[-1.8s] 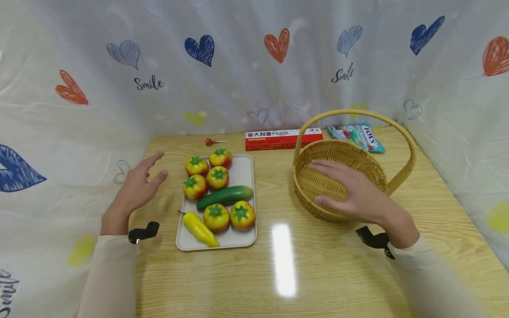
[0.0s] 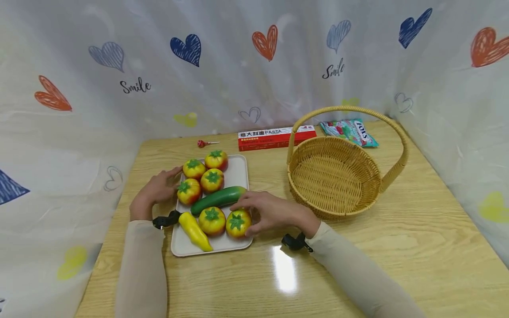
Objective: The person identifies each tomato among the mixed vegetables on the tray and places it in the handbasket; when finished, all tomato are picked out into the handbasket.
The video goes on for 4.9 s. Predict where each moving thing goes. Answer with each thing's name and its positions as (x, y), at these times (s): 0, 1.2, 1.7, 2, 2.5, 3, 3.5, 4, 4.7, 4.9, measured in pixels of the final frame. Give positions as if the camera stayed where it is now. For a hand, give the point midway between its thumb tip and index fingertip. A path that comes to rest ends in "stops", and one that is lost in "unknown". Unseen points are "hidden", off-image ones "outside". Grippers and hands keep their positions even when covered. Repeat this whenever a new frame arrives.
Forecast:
yellow-red tomato: (239, 223) (299, 171) (303, 176) (307, 182) (296, 178) stops
yellow-red tomato: (212, 221) (212, 221) (212, 221) (212, 221) (212, 221) (212, 221) (212, 221) (211, 219) (259, 204) (296, 192)
right hand: (237, 222) (296, 171) (303, 173) (305, 173) (293, 182) (240, 219) (212, 221) (206, 220) (259, 203) (296, 192)

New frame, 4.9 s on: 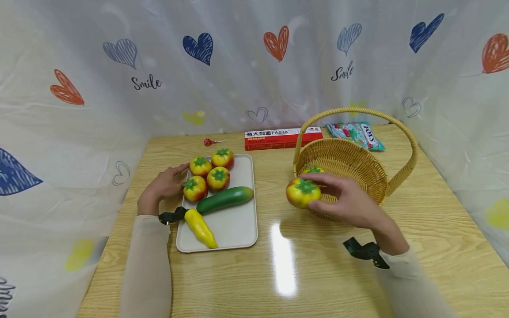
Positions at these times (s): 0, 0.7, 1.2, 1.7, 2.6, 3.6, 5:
yellow-red tomato: (303, 192) (324, 192) (315, 184) (314, 186) (311, 165) stops
yellow-red tomato: (223, 159) (223, 159) (223, 159) (223, 159) (223, 159) (223, 159) (342, 194)
right hand: (303, 192) (323, 191) (314, 184) (316, 181) (244, 162) (220, 154) (341, 192)

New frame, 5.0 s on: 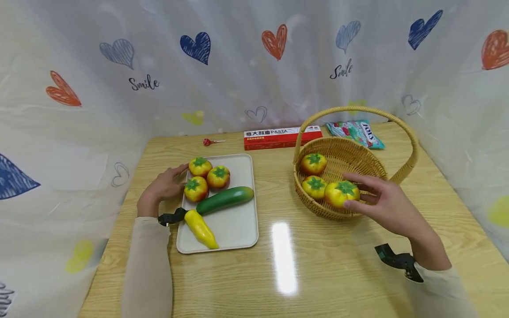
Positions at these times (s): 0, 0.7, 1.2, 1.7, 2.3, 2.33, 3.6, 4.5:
yellow-red tomato: (342, 193) (328, 195) (313, 186) stops
yellow-red tomato: (219, 178) (219, 178) (219, 178) (219, 178) (219, 178) (219, 178) (217, 177) (280, 186)
right hand: (341, 191) (326, 195) (313, 185) (312, 177) (253, 171) (251, 170) (219, 176) (283, 184)

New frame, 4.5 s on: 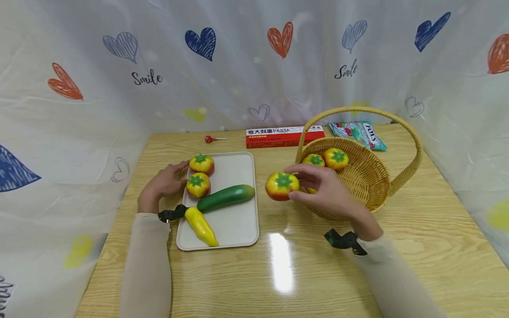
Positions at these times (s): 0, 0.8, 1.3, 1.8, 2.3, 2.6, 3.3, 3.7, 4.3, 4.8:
yellow-red tomato: (282, 185) (337, 198) (322, 189) (322, 193) stops
yellow-red tomato: (201, 165) (201, 165) (201, 165) (201, 165) (201, 165) (201, 165) (201, 165) (201, 164) (201, 163) (213, 165)
right hand: (285, 183) (338, 195) (323, 189) (323, 189) (302, 179) (267, 180) (208, 158) (198, 155) (199, 159) (213, 163)

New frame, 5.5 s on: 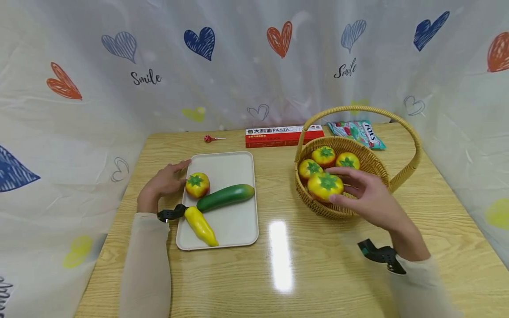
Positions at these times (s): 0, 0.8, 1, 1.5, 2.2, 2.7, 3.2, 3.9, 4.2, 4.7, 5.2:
yellow-red tomato: (324, 186) (340, 198) (332, 197) stops
yellow-red tomato: (197, 185) (197, 185) (197, 185) (197, 185) (197, 185) (197, 185) (197, 185) (195, 184) (200, 181) (264, 182) (335, 170)
right hand: (326, 185) (338, 197) (332, 197) (332, 193) (281, 182) (224, 186) (200, 186) (190, 183) (195, 182) (262, 182) (333, 170)

